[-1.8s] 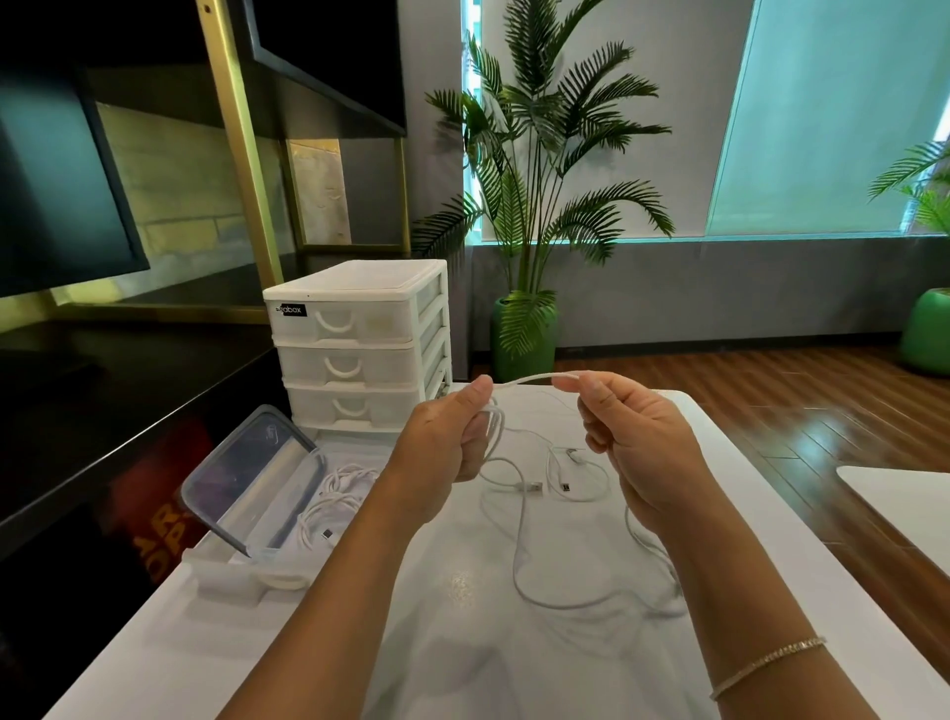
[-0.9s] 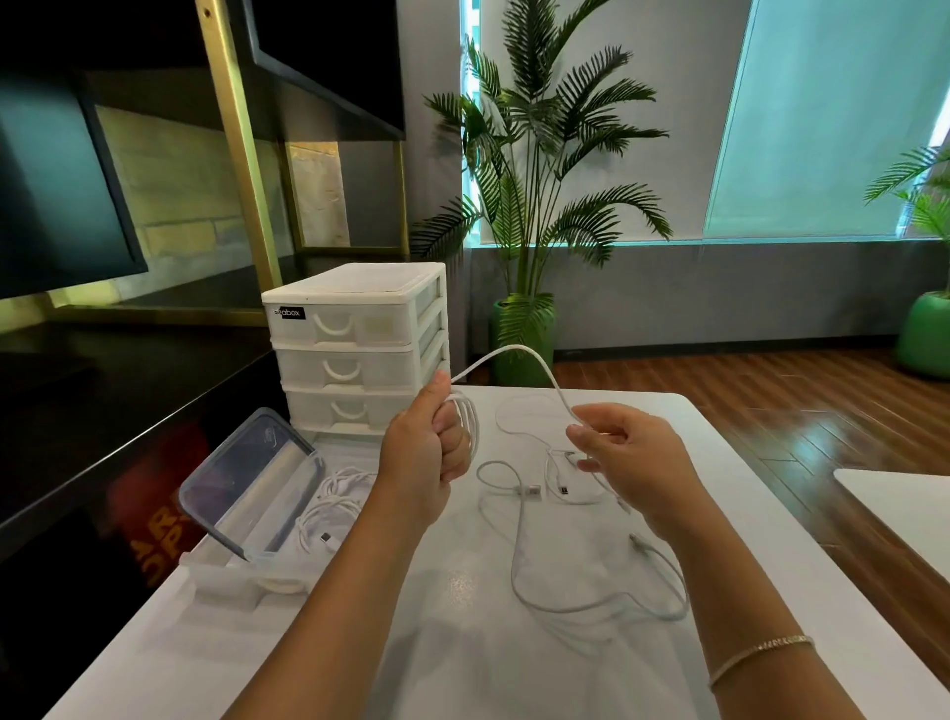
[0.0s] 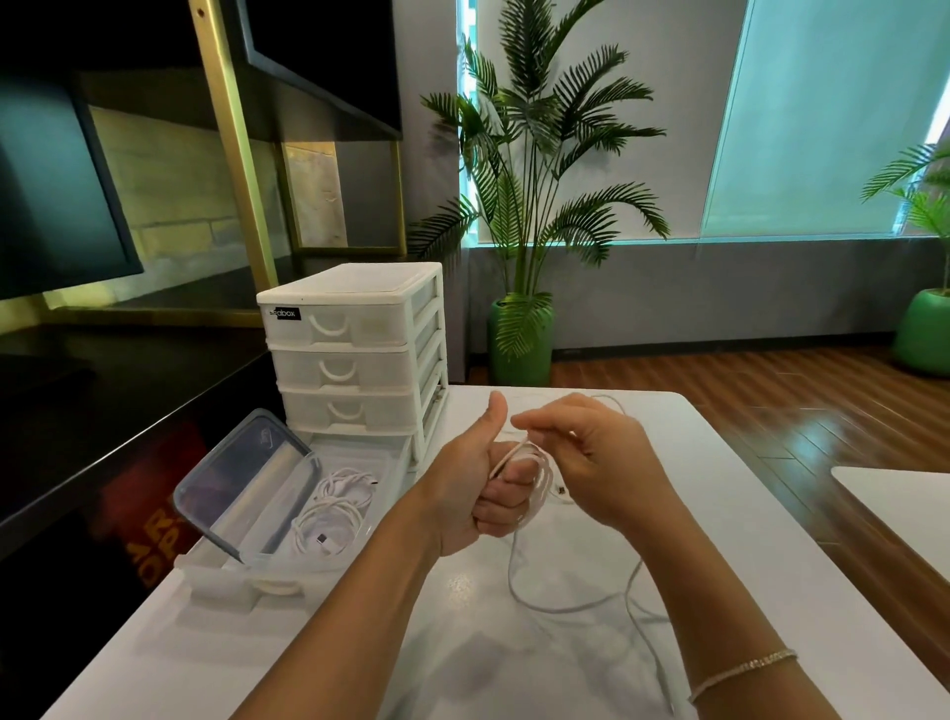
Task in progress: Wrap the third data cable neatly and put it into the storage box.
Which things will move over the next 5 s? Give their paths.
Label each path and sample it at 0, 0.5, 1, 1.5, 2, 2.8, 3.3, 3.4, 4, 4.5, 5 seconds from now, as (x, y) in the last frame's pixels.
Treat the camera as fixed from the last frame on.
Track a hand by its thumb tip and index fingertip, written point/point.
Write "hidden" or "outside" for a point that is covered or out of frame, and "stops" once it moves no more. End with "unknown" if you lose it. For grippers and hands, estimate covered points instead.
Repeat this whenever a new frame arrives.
white USB data cable: (534, 468) (537, 469) (535, 462) (547, 451) (536, 462) (534, 456) (549, 459) (544, 457) (535, 448) (529, 457) (490, 433)
left hand: (503, 392)/(508, 480) (505, 390)/(525, 484) (517, 390)/(523, 461) (544, 416)/(526, 395) (514, 411)/(516, 434) (504, 424)/(510, 442) (513, 409)/(530, 443) (518, 410)/(536, 442) (534, 424)/(525, 431) (550, 435)/(550, 426) (492, 389)/(502, 393)
right hand: (534, 416)/(511, 406) (537, 422)/(526, 418) (536, 427)/(529, 416) (557, 433)/(546, 413) (521, 427)/(545, 379) (522, 430)/(518, 434) (535, 399)/(559, 435) (553, 380)/(564, 419) (578, 373)/(566, 396) (581, 380)/(565, 405) (549, 410)/(550, 441)

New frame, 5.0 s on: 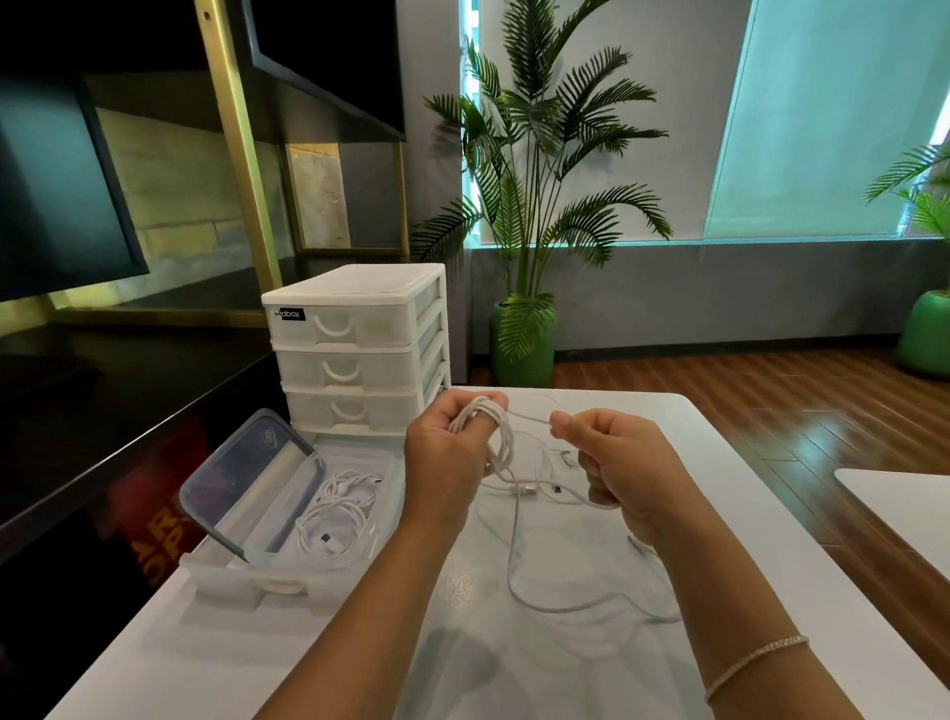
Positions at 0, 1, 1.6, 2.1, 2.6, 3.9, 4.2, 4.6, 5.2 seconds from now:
white USB data cable: (493, 434) (475, 446) (514, 463) (518, 448) (545, 460) (532, 444) (514, 434) (556, 457) (560, 473)
left hand: (495, 390)/(506, 394) (457, 417)/(467, 435) (499, 432)/(516, 445) (504, 412)/(526, 447) (529, 416)/(550, 438) (513, 418)/(532, 421) (497, 410)/(521, 411) (552, 445)/(562, 434) (575, 466)/(591, 409)
right hand: (552, 411)/(553, 442) (576, 402)/(558, 398) (503, 442)/(497, 437) (528, 434)/(535, 429) (550, 426)/(561, 464) (588, 385)/(574, 407) (582, 394)/(564, 417) (605, 382)/(589, 402) (576, 414)/(556, 446)

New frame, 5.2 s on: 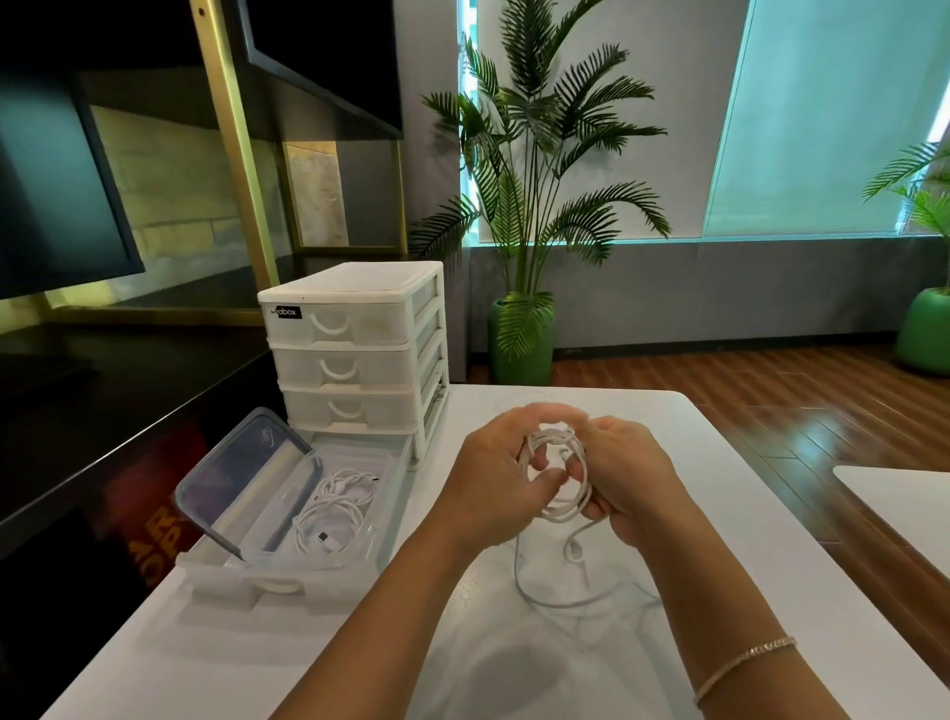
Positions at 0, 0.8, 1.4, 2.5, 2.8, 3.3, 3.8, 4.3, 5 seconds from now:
white USB data cable: (558, 471) (541, 472) (525, 463) (501, 448) (510, 444) (545, 468) (534, 452) (542, 450) (528, 448)
left hand: (573, 463)/(588, 406) (533, 430)/(532, 448) (516, 392)/(528, 423) (508, 393)/(502, 420) (510, 399)/(524, 416) (560, 439)/(544, 434) (544, 413)/(519, 422) (549, 427)/(520, 405) (536, 412)/(524, 408)
right hand: (573, 412)/(553, 444) (546, 448)/(560, 435) (520, 431)/(526, 427) (564, 381)/(585, 423) (588, 375)/(579, 405) (574, 405)/(551, 439) (550, 402)/(536, 447) (543, 425)/(572, 427) (533, 430)/(535, 450)

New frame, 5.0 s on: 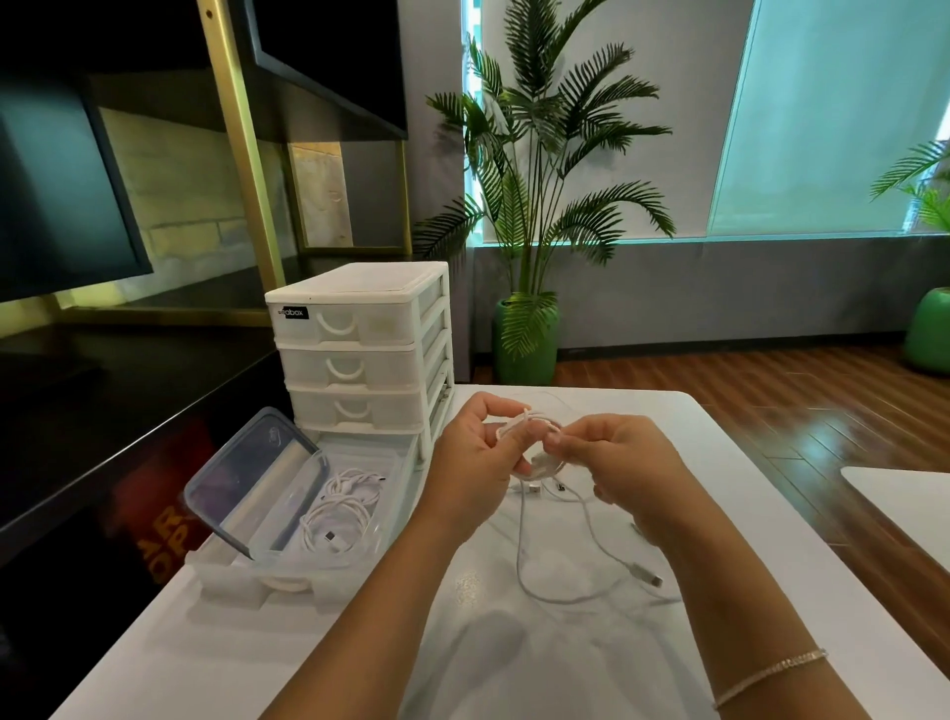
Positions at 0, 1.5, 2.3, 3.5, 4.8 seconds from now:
white USB data cable: (534, 448) (560, 489) (541, 464) (541, 455) (528, 461)
left hand: (542, 412)/(530, 408) (555, 473)/(572, 423) (540, 422)/(548, 419) (537, 421)/(551, 433) (545, 431)/(546, 437)
right hand: (539, 431)/(541, 451) (595, 410)/(580, 432) (571, 407)/(566, 439) (552, 430)/(545, 428) (559, 400)/(555, 433)

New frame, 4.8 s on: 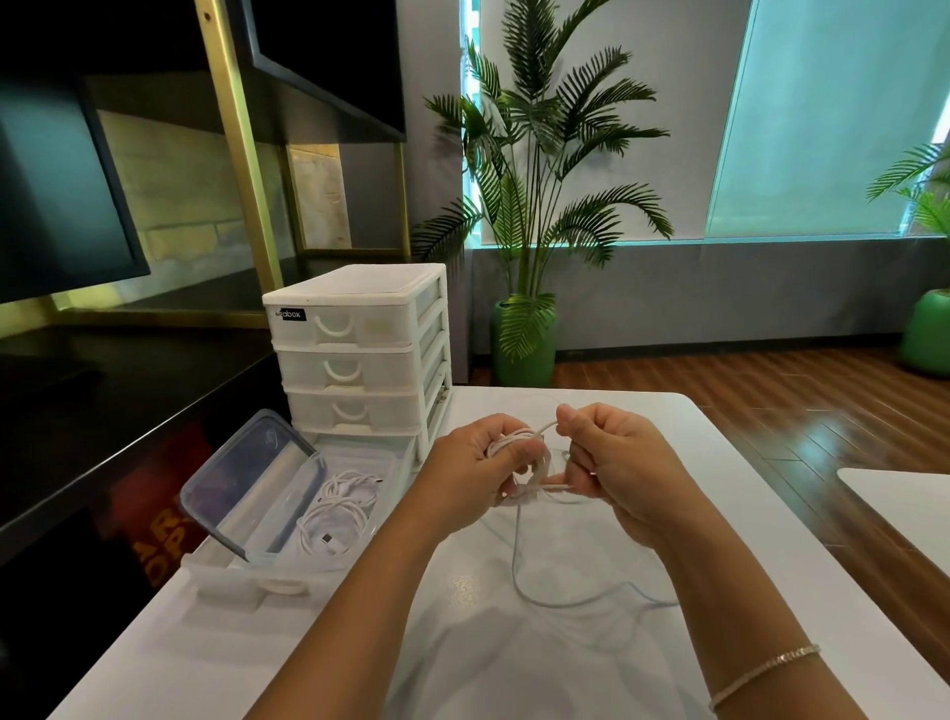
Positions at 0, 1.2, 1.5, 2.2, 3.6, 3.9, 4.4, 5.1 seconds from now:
white USB data cable: (525, 463) (533, 466) (543, 456) (499, 446) (532, 455) (532, 456) (518, 439) (522, 446)
left hand: (542, 433)/(544, 439) (569, 461)/(554, 436) (577, 448)/(560, 419) (527, 422)/(494, 411) (537, 427)/(533, 417) (538, 427)/(535, 417) (511, 406)/(508, 395) (512, 409)/(509, 405)
right hand: (557, 402)/(552, 435) (556, 427)/(542, 440) (568, 439)/(552, 449) (512, 453)/(514, 451) (568, 470)/(580, 480) (571, 483)/(582, 486) (553, 454)/(548, 454) (549, 455)/(527, 458)

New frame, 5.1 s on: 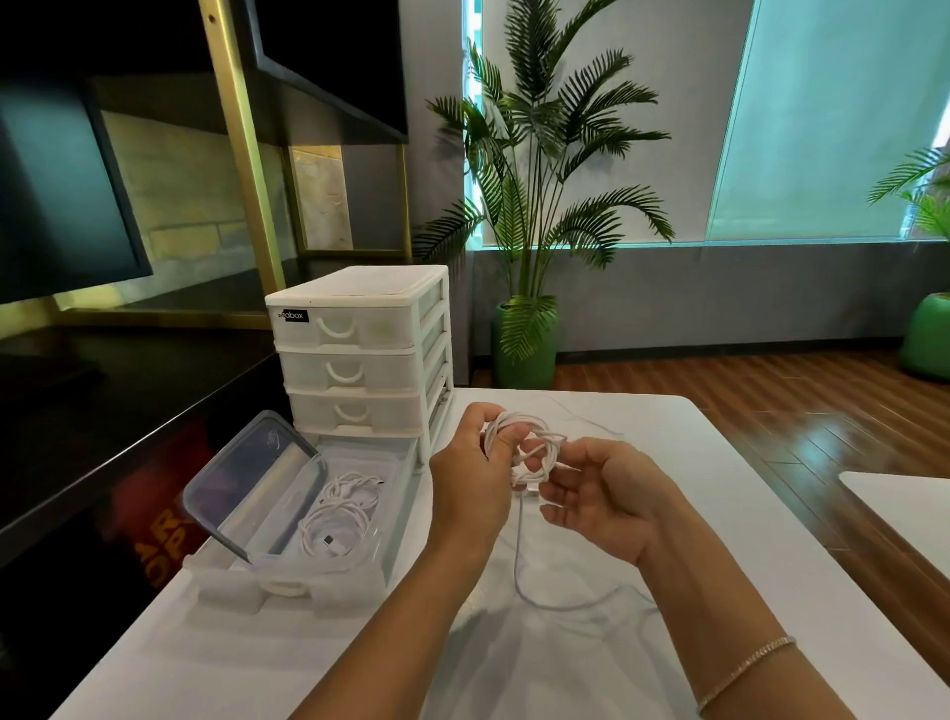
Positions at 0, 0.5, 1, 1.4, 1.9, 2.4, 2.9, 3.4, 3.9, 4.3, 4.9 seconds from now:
white USB data cable: (524, 448) (533, 451) (522, 439) (530, 437) (516, 435) (517, 449) (536, 455) (487, 446) (339, 487) (337, 521) (340, 524)
left hand: (514, 411)/(511, 408) (527, 417)/(524, 413) (508, 408)/(505, 403) (516, 404)/(514, 402) (503, 395)/(496, 391) (510, 399)/(498, 403) (564, 465)/(562, 425) (463, 422)/(484, 411) (319, 484)/(329, 476) (301, 510)/(317, 512) (308, 493)/(347, 480)
right hand: (552, 457)/(530, 460) (528, 456)/(521, 445) (523, 461)/(524, 455) (516, 480)/(519, 453) (510, 471)/(516, 440) (530, 450)/(526, 450) (550, 430)/(547, 439) (508, 429)/(494, 430) (347, 464)/(355, 463) (336, 504)/(357, 484) (333, 519)/(336, 501)

